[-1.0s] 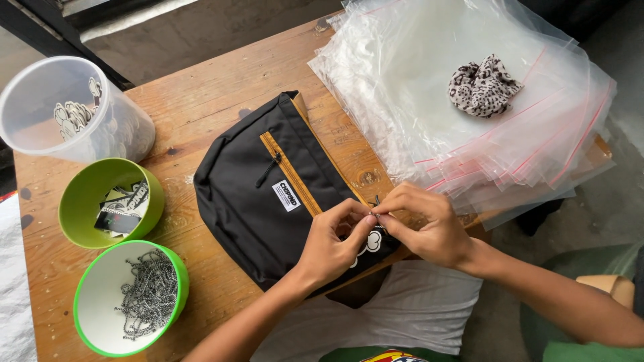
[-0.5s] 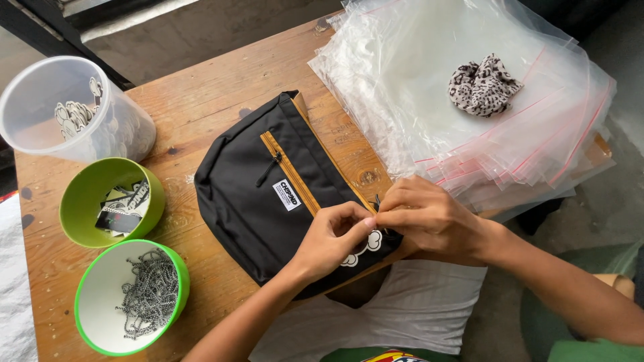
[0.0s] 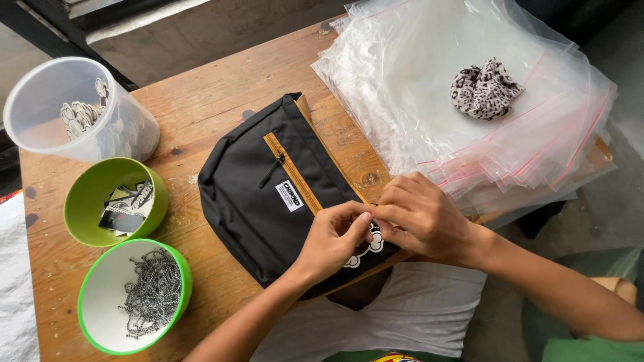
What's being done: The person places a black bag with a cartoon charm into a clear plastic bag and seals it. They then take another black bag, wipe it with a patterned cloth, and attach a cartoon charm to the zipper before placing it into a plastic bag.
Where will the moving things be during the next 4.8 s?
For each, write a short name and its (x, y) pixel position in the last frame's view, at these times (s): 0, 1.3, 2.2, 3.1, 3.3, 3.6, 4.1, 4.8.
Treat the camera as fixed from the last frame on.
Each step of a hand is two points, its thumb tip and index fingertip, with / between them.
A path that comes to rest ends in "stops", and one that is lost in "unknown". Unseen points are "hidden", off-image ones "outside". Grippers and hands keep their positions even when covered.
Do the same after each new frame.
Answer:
left hand: (371, 218)/(383, 212) (367, 217)/(370, 220) (370, 217)/(370, 213) (363, 217)/(369, 222) stops
right hand: (375, 214)/(375, 217) (374, 216)/(375, 217) (376, 213)/(375, 216) (374, 214)/(377, 218) (374, 215)/(373, 218) (377, 212)/(375, 219) (378, 214)/(379, 219) (386, 215)/(388, 218)

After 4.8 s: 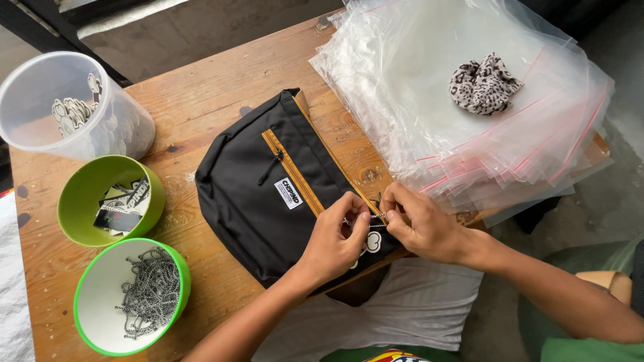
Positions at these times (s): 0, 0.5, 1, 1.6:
black bag with tan zippers: (279, 193) (279, 193) (285, 203) (341, 224)
cartoon skull charm with ball chain: (361, 238) (326, 228) (322, 241) (294, 267)
left hand: (365, 214)/(368, 220) (353, 253)/(353, 206) (365, 317)/(357, 267) (274, 304)/(263, 293)
right hand: (386, 212)/(387, 215) (378, 207)/(382, 203) (265, 135)/(245, 109) (410, 141)/(424, 144)

